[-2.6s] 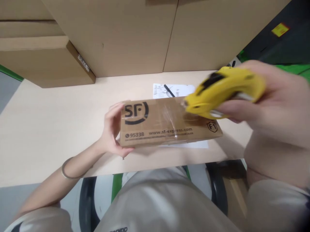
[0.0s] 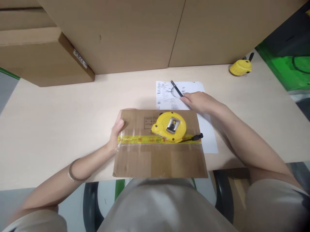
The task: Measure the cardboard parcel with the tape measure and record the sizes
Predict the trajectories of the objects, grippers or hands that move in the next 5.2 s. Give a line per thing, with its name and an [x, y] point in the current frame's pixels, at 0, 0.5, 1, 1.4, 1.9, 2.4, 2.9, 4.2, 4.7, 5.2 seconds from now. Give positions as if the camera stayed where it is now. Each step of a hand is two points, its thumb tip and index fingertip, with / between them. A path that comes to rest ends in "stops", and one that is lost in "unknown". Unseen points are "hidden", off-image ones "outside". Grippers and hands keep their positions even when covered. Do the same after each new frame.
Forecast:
small taped cardboard parcel: [160, 143] [161, 145] [163, 149] [163, 149] [163, 148] [163, 147] [163, 147] [163, 147] [161, 147] [162, 152]
yellow tape measure with black strap: [170, 127] [170, 127] [170, 127] [170, 127] [170, 127] [170, 127] [170, 127] [170, 127] [152, 137] [133, 141]
black pen: [179, 92] [197, 81] [193, 85] [193, 85] [193, 85] [193, 84] [193, 83] [179, 91] stops
left hand: [124, 117]/[132, 115] [126, 119]/[133, 118] [123, 123]/[133, 121] [123, 123]/[133, 122] [124, 122]/[134, 121] [124, 123]/[134, 121] [125, 123]/[134, 121] [124, 125]/[137, 121] [114, 121]/[136, 122] [109, 122]/[135, 121]
right hand: [181, 98]/[188, 103] [164, 91]/[176, 90] [164, 96]/[174, 91] [166, 97]/[175, 94] [167, 98]/[175, 94] [170, 97]/[175, 94] [173, 96]/[176, 93] [175, 127]/[174, 110] [156, 145]/[125, 132] [129, 148]/[111, 145]

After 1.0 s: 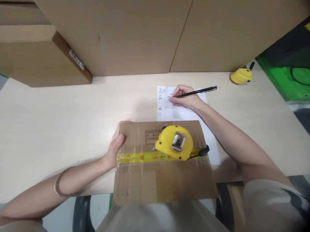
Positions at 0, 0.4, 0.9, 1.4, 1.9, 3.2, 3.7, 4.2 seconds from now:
yellow tape measure with black strap: [175, 142] [175, 142] [175, 142] [175, 142] [175, 142] [175, 142] [152, 153] [131, 156]
black pen: [195, 92] [195, 92] [195, 92] [195, 91] [195, 90] [180, 98] stops
left hand: [121, 132]/[132, 128] [121, 132]/[131, 129] [122, 131]/[132, 128] [122, 132]/[132, 129] [122, 132]/[132, 128] [122, 134]/[136, 130] [110, 131]/[135, 131] [105, 133]/[134, 129]
right hand: [165, 102]/[175, 97] [167, 103]/[175, 100] [167, 103]/[176, 100] [170, 102]/[176, 99] [173, 102]/[176, 99] [179, 142]/[176, 120] [157, 159]/[123, 148] [126, 163]/[106, 159]

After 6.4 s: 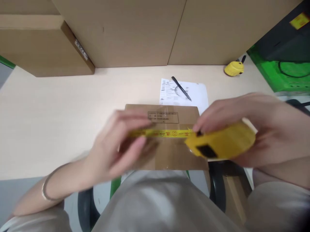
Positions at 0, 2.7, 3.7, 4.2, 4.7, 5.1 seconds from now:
small taped cardboard parcel: [165, 137] [173, 109] [171, 122] [170, 122] [172, 128] [164, 139]
yellow tape measure with black strap: [220, 142] hidden hidden hidden [128, 101] [194, 94]
left hand: [141, 136]/[151, 121] [131, 143]/[124, 97] [134, 153]/[128, 118] [134, 153]/[127, 113] [133, 152]/[127, 104] [128, 111]/[138, 111]

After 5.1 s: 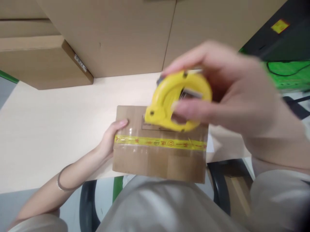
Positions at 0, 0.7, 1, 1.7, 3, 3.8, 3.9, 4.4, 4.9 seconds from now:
small taped cardboard parcel: [161, 143] [160, 140] [160, 138] stops
yellow tape measure with black strap: [180, 102] [160, 127] stops
black pen: [177, 91] [177, 91] [170, 88] [188, 82] [185, 82] [185, 80] [186, 80] [182, 79] [172, 88]
left hand: [125, 119]/[135, 117] [132, 118]/[135, 113] [132, 118]/[134, 114] [129, 116]/[133, 113] [128, 117]/[134, 114] [127, 116]/[134, 114] [126, 116]/[133, 114] [127, 115]/[133, 114] [127, 116]/[129, 103]
right hand: [167, 94]/[165, 63] [179, 83]/[188, 89] [169, 95]/[178, 98] [162, 96]/[171, 93] [165, 98]/[172, 94] [166, 97]/[172, 93] [166, 98]/[172, 93] [166, 98]/[172, 93] [174, 93]/[184, 93]

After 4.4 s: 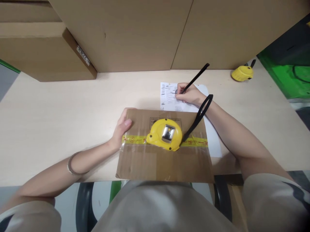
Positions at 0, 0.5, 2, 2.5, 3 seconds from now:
yellow tape measure with black strap: [165, 135] [165, 135] hidden [178, 130] [215, 175]
black pen: [194, 80] [180, 88] [176, 95] stops
left hand: [129, 118]/[136, 116] [129, 120]/[133, 104] [130, 132]/[139, 119] [129, 128]/[139, 119] [142, 145]/[151, 135]
right hand: [173, 99]/[180, 94] [182, 94]/[193, 96] unknown

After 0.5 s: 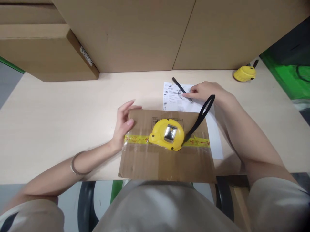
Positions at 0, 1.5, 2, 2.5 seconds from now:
yellow tape measure with black strap: [167, 134] hidden [180, 131] [217, 177]
black pen: [182, 89] [178, 96] stops
left hand: [131, 120]/[135, 105] [132, 132]/[141, 119] [131, 128]/[141, 119] [145, 145]/[153, 135]

